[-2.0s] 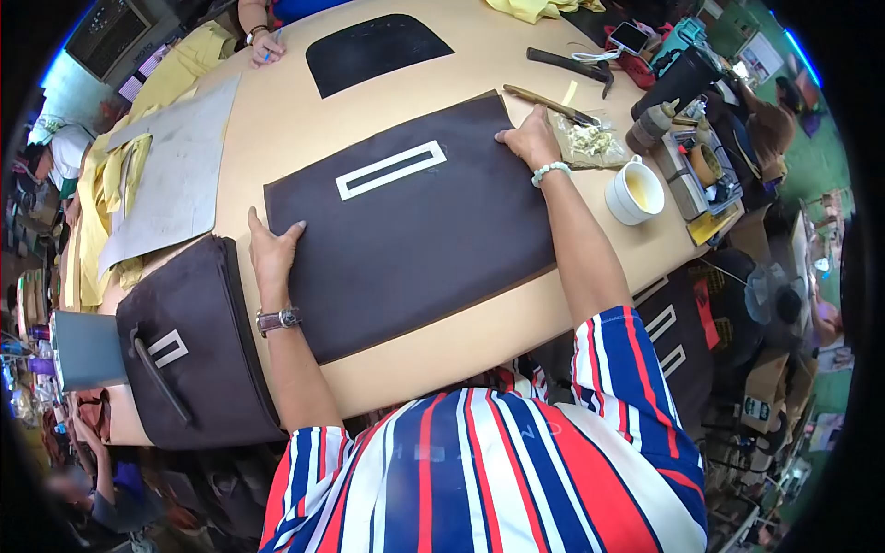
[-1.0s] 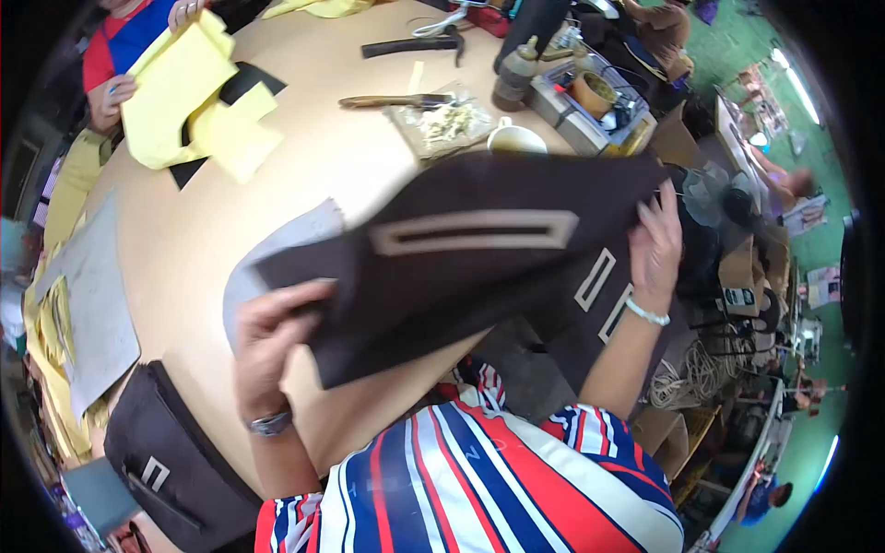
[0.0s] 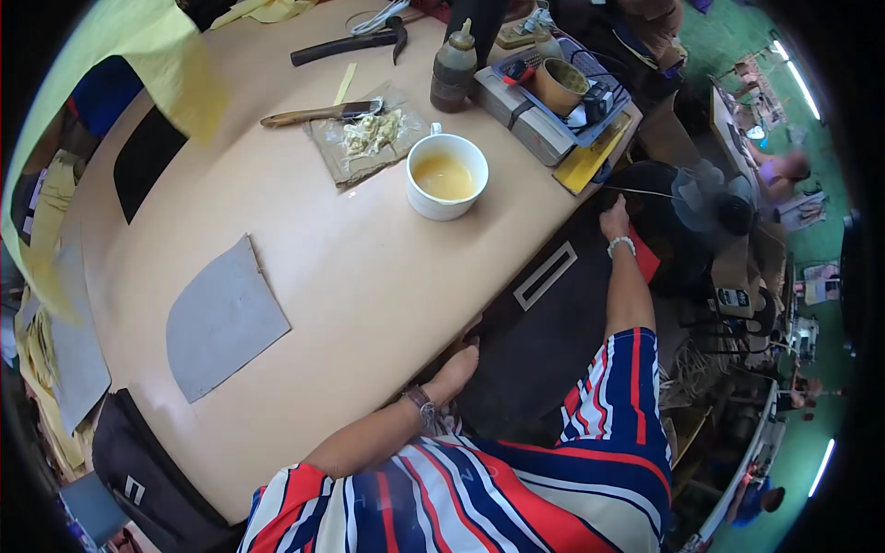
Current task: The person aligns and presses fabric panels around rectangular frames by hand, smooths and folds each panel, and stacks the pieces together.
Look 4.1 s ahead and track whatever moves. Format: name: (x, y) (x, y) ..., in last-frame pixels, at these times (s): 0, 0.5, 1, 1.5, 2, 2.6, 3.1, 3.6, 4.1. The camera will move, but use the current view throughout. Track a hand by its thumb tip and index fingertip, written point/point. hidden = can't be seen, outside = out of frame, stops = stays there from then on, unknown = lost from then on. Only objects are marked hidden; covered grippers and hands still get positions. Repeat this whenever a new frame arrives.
dark brown fabric panel with rectangular frame: (546, 332) (534, 327) (505, 386) stops
dark brown fabric panel with rectangular frame: (149, 484) (149, 484) (149, 484) (149, 484) (151, 485) (159, 486) (179, 486) (195, 452) (211, 431)
left hand: (476, 338)/(475, 324) (477, 339)/(468, 331) (462, 388)/(476, 344) (148, 477)/(139, 477) (150, 478)/(148, 475) (136, 507)/(126, 513) (142, 520)/(132, 523) (108, 459)/(100, 468) (108, 442)/(102, 438)
right hand: (605, 213)/(622, 195) (596, 201)/(616, 192) (618, 222)/(678, 233) (156, 387)/(120, 365) (138, 451)/(107, 440) (136, 463)/(108, 421) (138, 435)/(123, 382) (175, 363)/(179, 298) (234, 312)/(249, 258)

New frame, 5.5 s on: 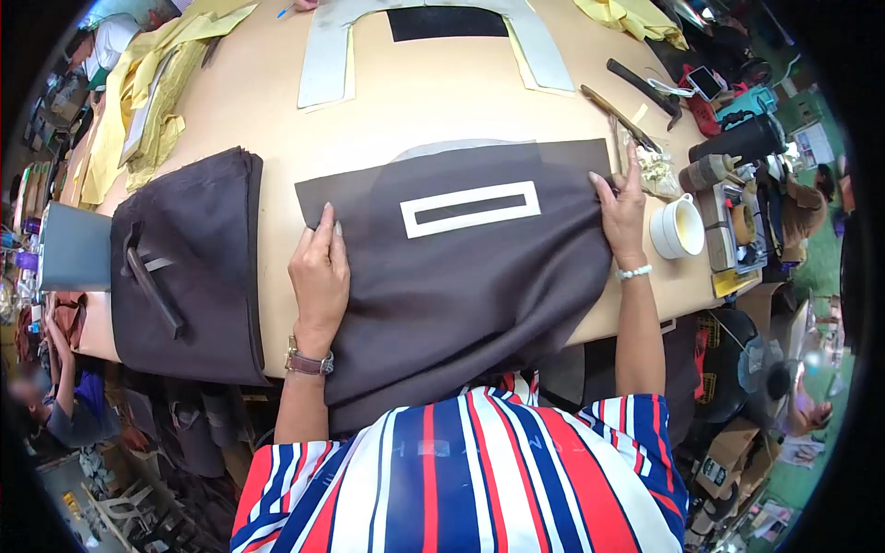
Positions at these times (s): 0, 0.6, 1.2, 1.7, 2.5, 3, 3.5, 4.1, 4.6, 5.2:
dark brown fabric panel with rectangular frame: (456, 283) (465, 260) (469, 258) (466, 263) (435, 259) (427, 265) (422, 259) (412, 272) (419, 273) (429, 276)
left hand: (338, 231)/(328, 205) (365, 222)/(315, 193) (364, 222)/(316, 191) (365, 222)/(314, 193) (366, 222)/(314, 195) (368, 222)/(315, 194) (350, 219)/(315, 198) (328, 270)/(305, 231) (323, 319)/(329, 300) (330, 323)/(330, 296)
right hand: (596, 178)/(628, 146) (643, 180)/(671, 154) (678, 229)/(690, 234) (701, 258)/(684, 242) (525, 207)/(517, 167) (528, 198)/(511, 154) (505, 212)/(486, 166) (425, 222)/(397, 184) (442, 216)/(392, 208) (439, 222)/(408, 203)

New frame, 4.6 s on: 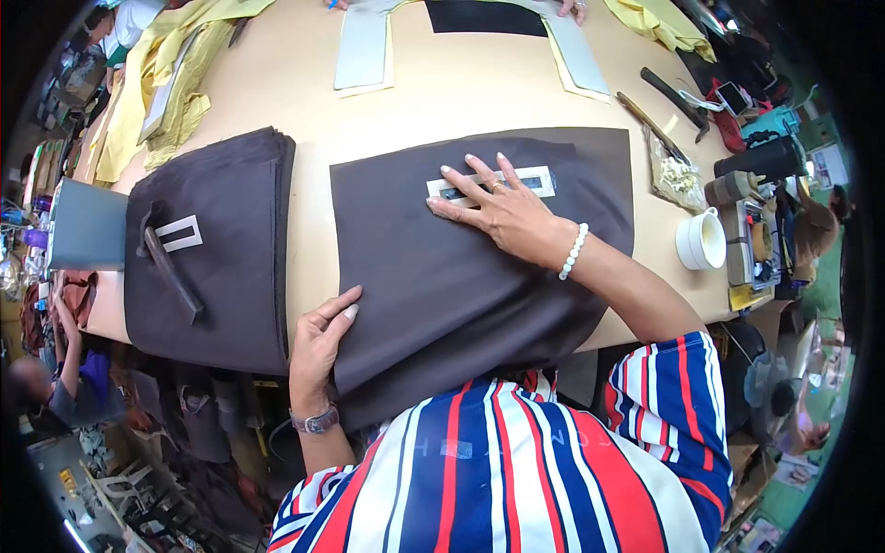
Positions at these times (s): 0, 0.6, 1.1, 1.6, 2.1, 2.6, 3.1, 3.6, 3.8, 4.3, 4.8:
dark brown fabric panel with rectangular frame: (463, 270) (467, 272) (476, 272) (495, 270) (457, 156) (500, 25) (494, 250) (477, 234) (469, 218) (457, 210) (451, 211)
left hand: (356, 311)/(361, 291) (362, 315)/(363, 287) (354, 329)/(355, 291) (342, 316)/(329, 259) (299, 13)/outside (259, 74)/(265, 29) (363, 338)/(360, 288) (343, 172)/(341, 162) (337, 168)/(337, 156) (324, 164)/(322, 156) (324, 164)/(320, 151)
right hand: (481, 212)/(432, 201) (478, 218)/(447, 197) (602, 213)/(572, 181) (641, 255)/(658, 235) (613, 38)/(614, 43) (712, 40)/(717, 26) (640, 284)/(673, 259) (605, 150)/(641, 125) (588, 134)/(622, 103) (571, 112)/(599, 85) (569, 114)/(597, 89)

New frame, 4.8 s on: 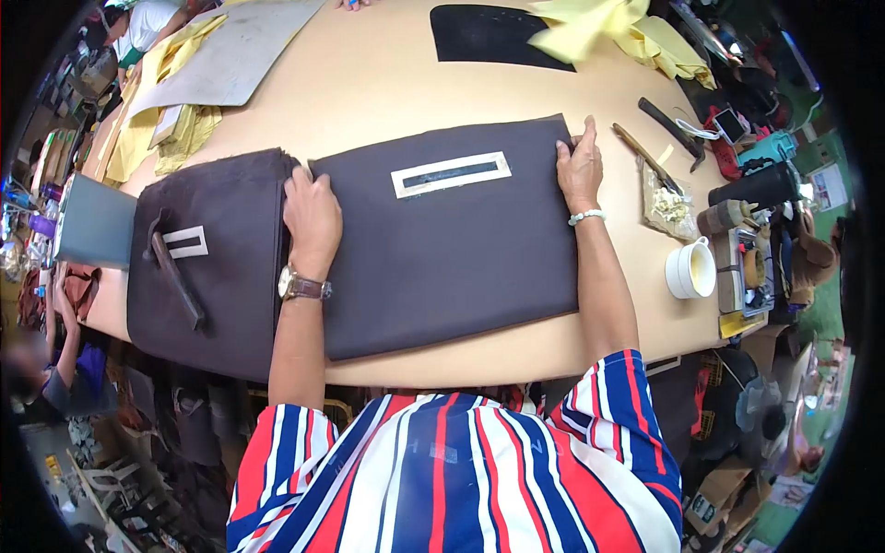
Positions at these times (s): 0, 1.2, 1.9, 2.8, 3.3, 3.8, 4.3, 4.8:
dark brown fabric panel with rectangular frame: (445, 238) (463, 237) (472, 243) (504, 214) (664, 382) (643, 447) (628, 424) (636, 414)
left hand: (327, 187)/(323, 175) (381, 318)/(371, 279) (347, 220)/(316, 217) (326, 193)/(328, 149) (622, 357)/(644, 364) (626, 429)/(638, 427) (598, 404)/(602, 403) (602, 404)/(595, 389)
right hand: (563, 146)/(591, 121) (544, 262)/(578, 217) (581, 187)/(616, 160) (615, 140)/(644, 120) (708, 441)/(725, 433) (708, 456)/(725, 444) (691, 385)/(708, 374) (714, 374)/(735, 380)

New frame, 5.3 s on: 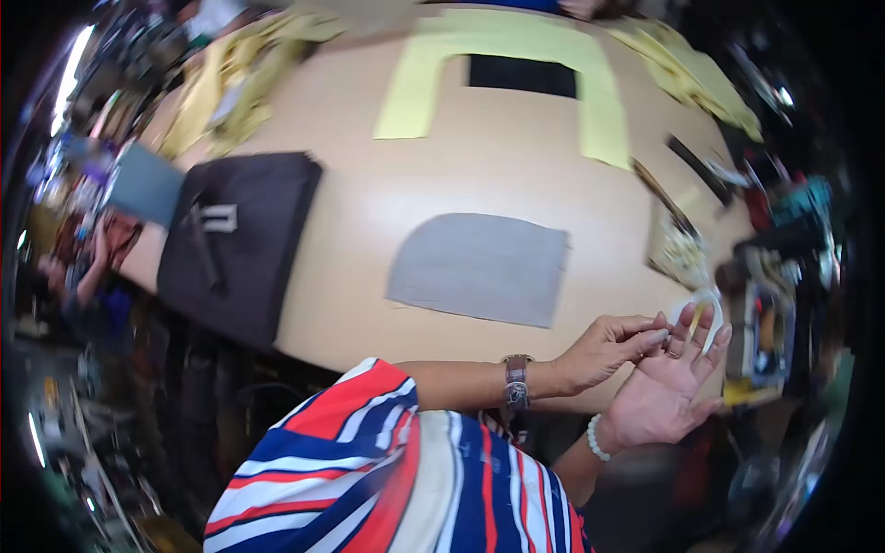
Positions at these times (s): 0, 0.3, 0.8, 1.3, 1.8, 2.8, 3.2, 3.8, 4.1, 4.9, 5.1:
dark brown fabric panel with rectangular frame: (242, 242) (242, 242) (242, 242) (242, 242) (240, 246) (249, 254) (336, 267) (423, 290) (461, 300) (470, 330) (473, 334)
hammer with dark brown handle: (203, 246) (203, 246) (203, 246) (203, 246) (203, 246) (169, 236) (185, 235) (200, 239) stops
left hand: (655, 333)/(670, 328) (468, 231)/(490, 242) (228, 205)/(263, 204) (275, 239)/(269, 231) (251, 234)/(252, 228) (184, 250)/(166, 242) (199, 251)/(180, 237) (297, 184)/(285, 200) (371, 197)/(354, 187) (346, 304)/(359, 285) (345, 311)/(356, 280)
right hand: (725, 404)/(723, 322) (585, 223)/(522, 178) (318, 161)/(313, 160) (309, 184)/(317, 168) (262, 206)/(287, 170) (267, 183)/(296, 130) (483, 187)/(517, 139) (625, 265)/(671, 273) (592, 319)/(641, 322) (625, 350)/(664, 321) (627, 350)/(668, 324)

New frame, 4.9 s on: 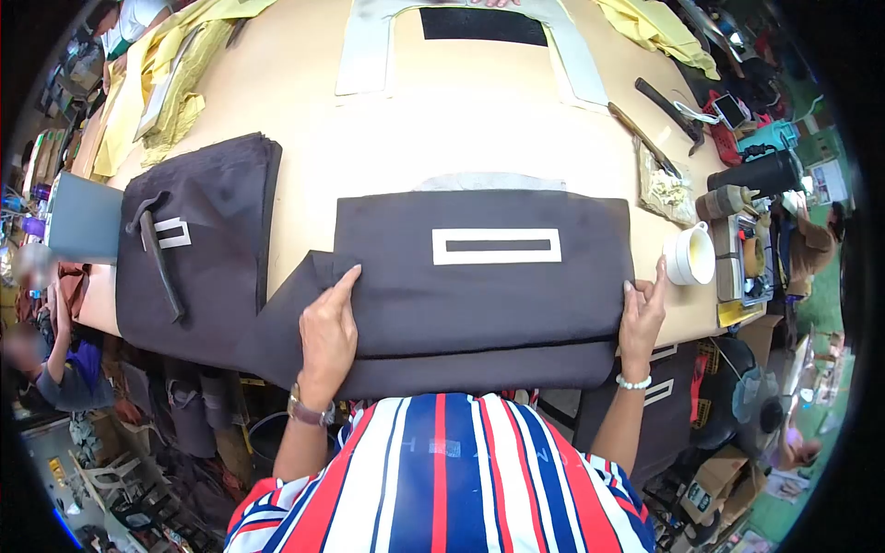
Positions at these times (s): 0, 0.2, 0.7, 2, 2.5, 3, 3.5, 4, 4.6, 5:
dark brown fabric panel with rectangular frame: (470, 290) (475, 294) (467, 273) (502, 285) (502, 285) (502, 285) (502, 285) (490, 281) (466, 279) (466, 279)
left hand: (344, 293)/(354, 268) (344, 301)/(353, 263) (350, 270)/(351, 246) (693, 184)/(691, 178) (669, 205)/(685, 190) (672, 196)/(679, 184) (642, 176)/(661, 164) (454, 250)/(451, 199) (455, 258)/(445, 200) (454, 257)/(443, 201)
right hand: (631, 286)/(664, 255) (633, 286)/(668, 258) (603, 258)/(642, 220) (588, 265)/(635, 228) (590, 268)/(634, 230) (594, 273)/(637, 234) (606, 269)/(649, 238) (620, 272)/(636, 231) (567, 249)/(550, 205) (563, 255)/(558, 213)

